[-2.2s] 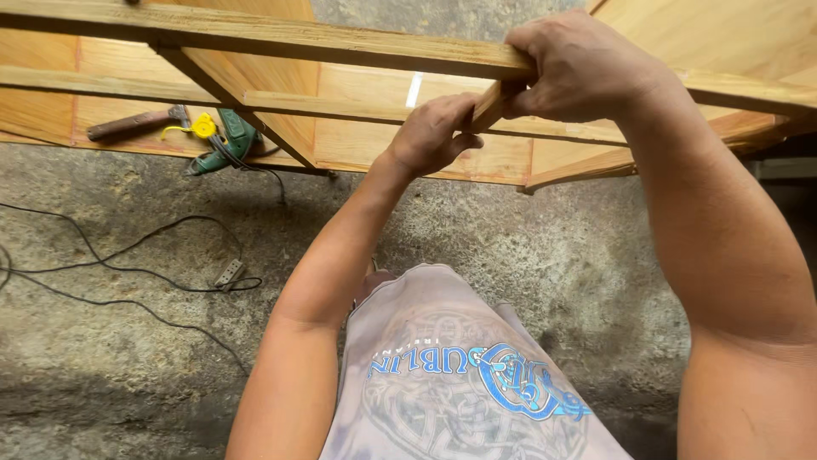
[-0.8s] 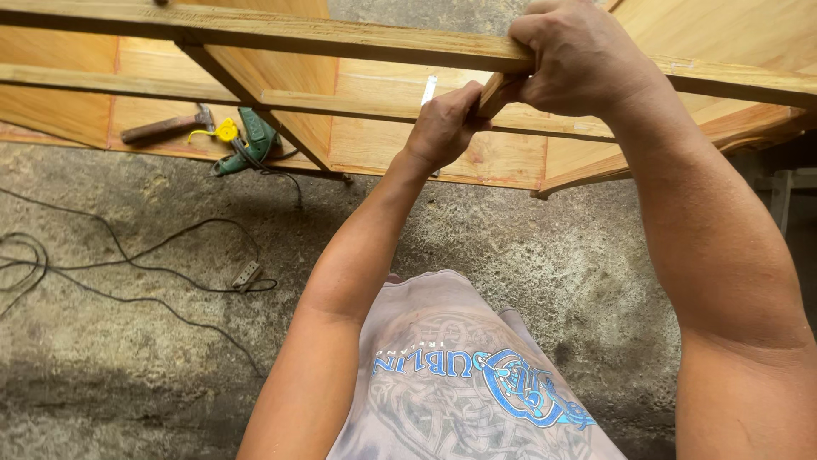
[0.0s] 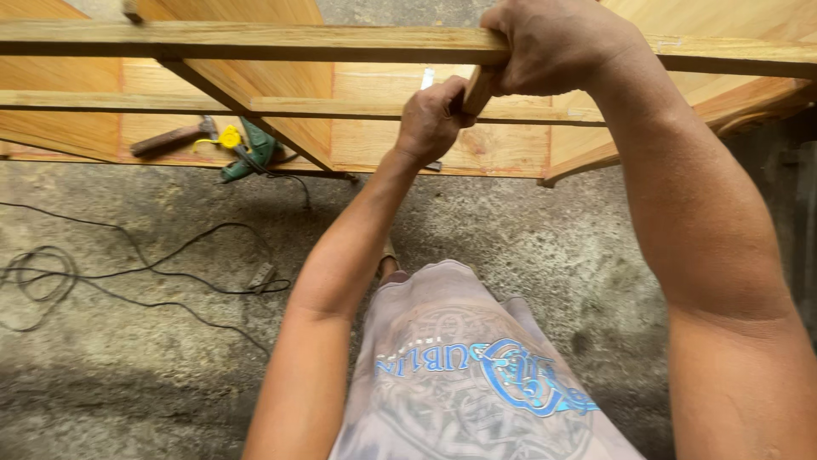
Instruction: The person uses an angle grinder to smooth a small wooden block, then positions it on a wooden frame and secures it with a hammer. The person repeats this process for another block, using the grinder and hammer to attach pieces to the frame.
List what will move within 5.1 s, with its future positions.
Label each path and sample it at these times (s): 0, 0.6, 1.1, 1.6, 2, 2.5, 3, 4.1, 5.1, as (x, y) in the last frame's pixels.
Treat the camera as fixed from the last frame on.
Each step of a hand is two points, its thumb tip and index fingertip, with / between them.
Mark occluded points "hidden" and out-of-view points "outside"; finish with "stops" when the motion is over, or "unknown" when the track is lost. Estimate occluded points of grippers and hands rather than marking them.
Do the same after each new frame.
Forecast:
small wooden block: (480, 89) (497, 103) (481, 97) (494, 99) (488, 100) (471, 100) (482, 101) (489, 96) hidden
left hand: (477, 114)/(474, 102) (484, 114)/(484, 102) (472, 115)/(476, 106) (486, 117)/(487, 104) (484, 128)/(481, 114) (488, 124)/(471, 108) (481, 127)/(474, 104) (487, 123)/(479, 107) (481, 113)/(469, 95)
right hand: (489, 97)/(509, 65) (495, 110)/(504, 85) (483, 104)/(493, 70) (493, 108)/(502, 81) (483, 113)/(494, 80) (480, 103)/(492, 71) (496, 94)/(523, 63) (498, 84)/(518, 59) (486, 69)/(509, 48)

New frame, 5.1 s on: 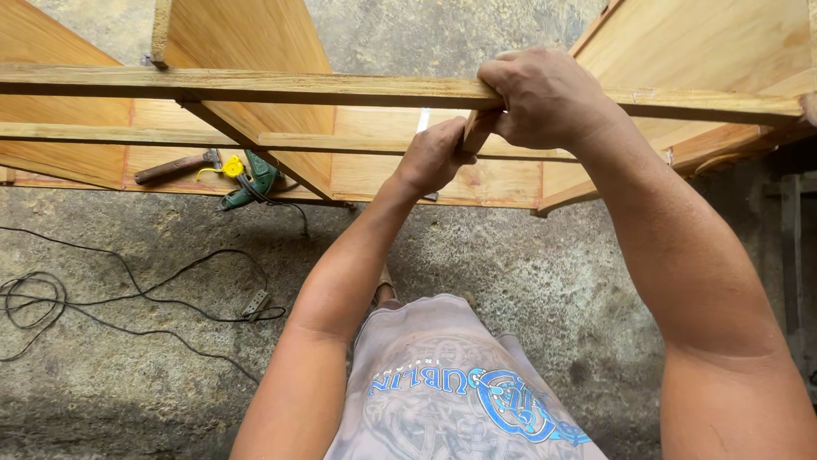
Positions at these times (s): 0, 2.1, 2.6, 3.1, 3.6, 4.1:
claw hammer with wooden handle: (180, 166) (180, 166) (185, 223) (168, 247) (337, 278) (547, 288)
left hand: (475, 154)/(464, 138) (184, 182)/(170, 170) (209, 202)/(199, 197) (188, 242)/(192, 250) (357, 293)/(361, 282) (470, 201)/(468, 167)

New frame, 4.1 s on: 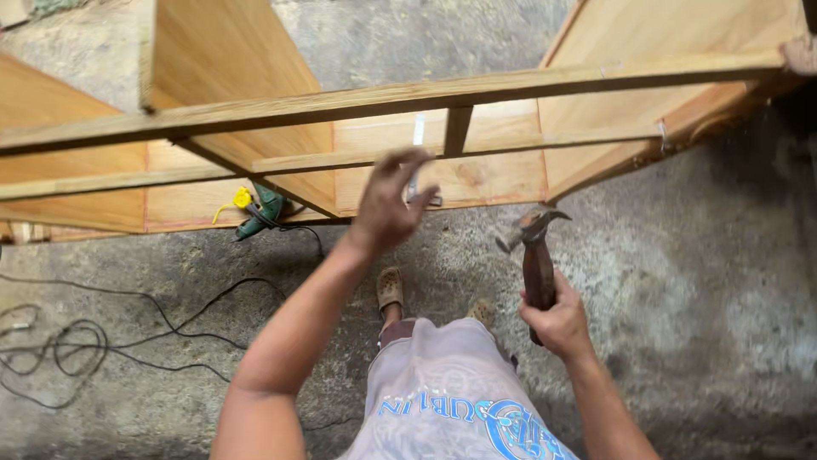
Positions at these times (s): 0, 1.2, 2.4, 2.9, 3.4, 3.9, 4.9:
small wooden block: (457, 130) (444, 142) (457, 148) (452, 148) (457, 131) (454, 141) (453, 137)
claw hammer with wooden handle: (537, 271) (501, 213) (508, 199) (512, 190) (514, 214) (505, 194) (490, 182)
left hand: (439, 191)/(431, 157) (472, 127)/(473, 114) (473, 121)/(478, 112) (473, 118)/(477, 110) (452, 155)/(447, 131) (457, 158)/(443, 148) (456, 156)/(446, 148)
right hand: (517, 296)/(527, 282) (477, 241)/(492, 218) (518, 180)/(516, 185) (523, 175)/(523, 183) (493, 247)/(507, 225) (485, 220)/(494, 173) (488, 194)/(510, 169)

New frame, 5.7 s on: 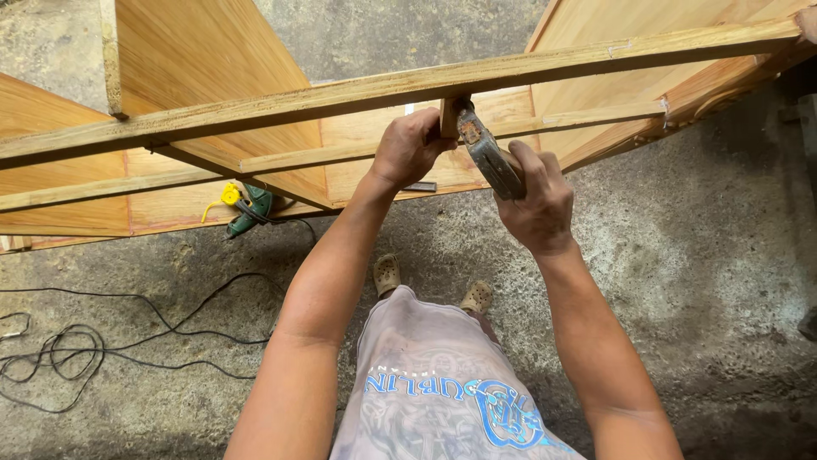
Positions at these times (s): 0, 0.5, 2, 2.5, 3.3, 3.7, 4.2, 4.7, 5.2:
claw hammer with wooden handle: (503, 166) (510, 170) hidden hidden (566, 206) (555, 191) stops
left hand: (457, 141)/(447, 135) (458, 142)/(446, 133) (518, 80)/(497, 81) (518, 75)/(500, 95) (532, 90)/(498, 83) (522, 91)/(496, 84) (508, 87)/(494, 81) (517, 100)/(494, 88) (512, 108)/(488, 89)

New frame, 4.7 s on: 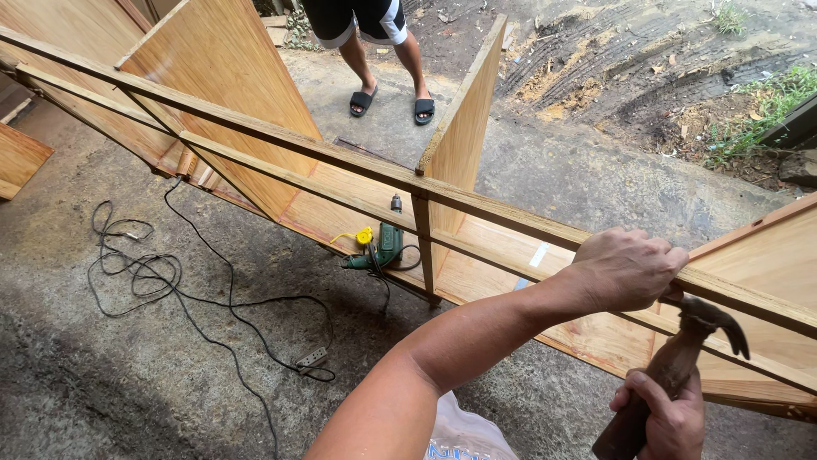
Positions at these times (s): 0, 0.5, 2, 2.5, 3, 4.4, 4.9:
small wooden block: hidden hidden hidden hidden (592, 276) (561, 249) (562, 248)
claw hammer with wooden handle: (669, 368) (667, 368) outside outside outside (602, 314) (601, 307)
right hand: (636, 374)/(652, 359) (633, 373)/(650, 355) outside outside (578, 457)/(601, 444) (612, 310)/(612, 284) (606, 309)/(608, 280)

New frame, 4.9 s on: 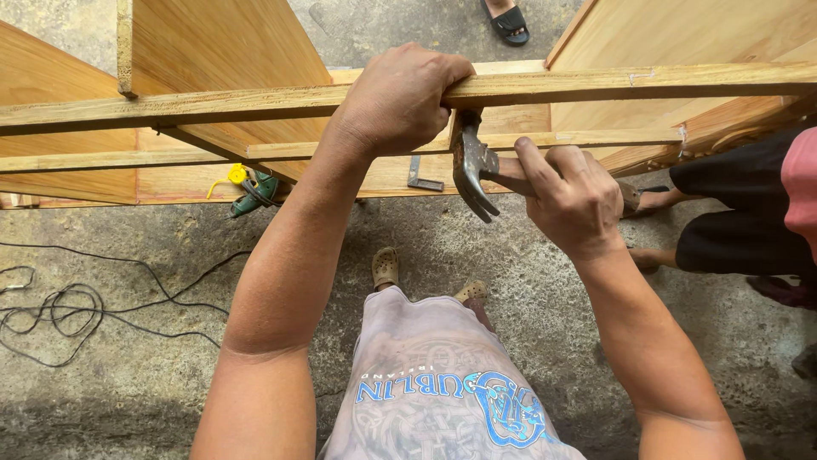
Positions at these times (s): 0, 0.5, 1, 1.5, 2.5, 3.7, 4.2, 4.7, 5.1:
small wooden block: (457, 129) (464, 130) (453, 150) (437, 141) (463, 71) hidden (517, 142) (335, 246) (235, 345)
claw hammer with wooden handle: (526, 176) (546, 194) (530, 293) (504, 362) (513, 283) (503, 187) (470, 194) stops
left hand: (441, 102)/(452, 95) (457, 101)/(453, 90) (456, 174)/(443, 139) (450, 151)/(447, 142) (478, 81)/(481, 74) (532, 137)/(529, 92) (537, 185)/(541, 157) (329, 237)/(340, 233) (232, 346)/(237, 335)
right hand: (534, 173)/(519, 144) (534, 213)/(542, 183) (513, 302)/(523, 283) (493, 368)/(499, 353) (502, 274)/(514, 255) (476, 199)/(481, 192) (526, 156)/(535, 131) (511, 135)/(506, 114) (294, 329)/(289, 313)

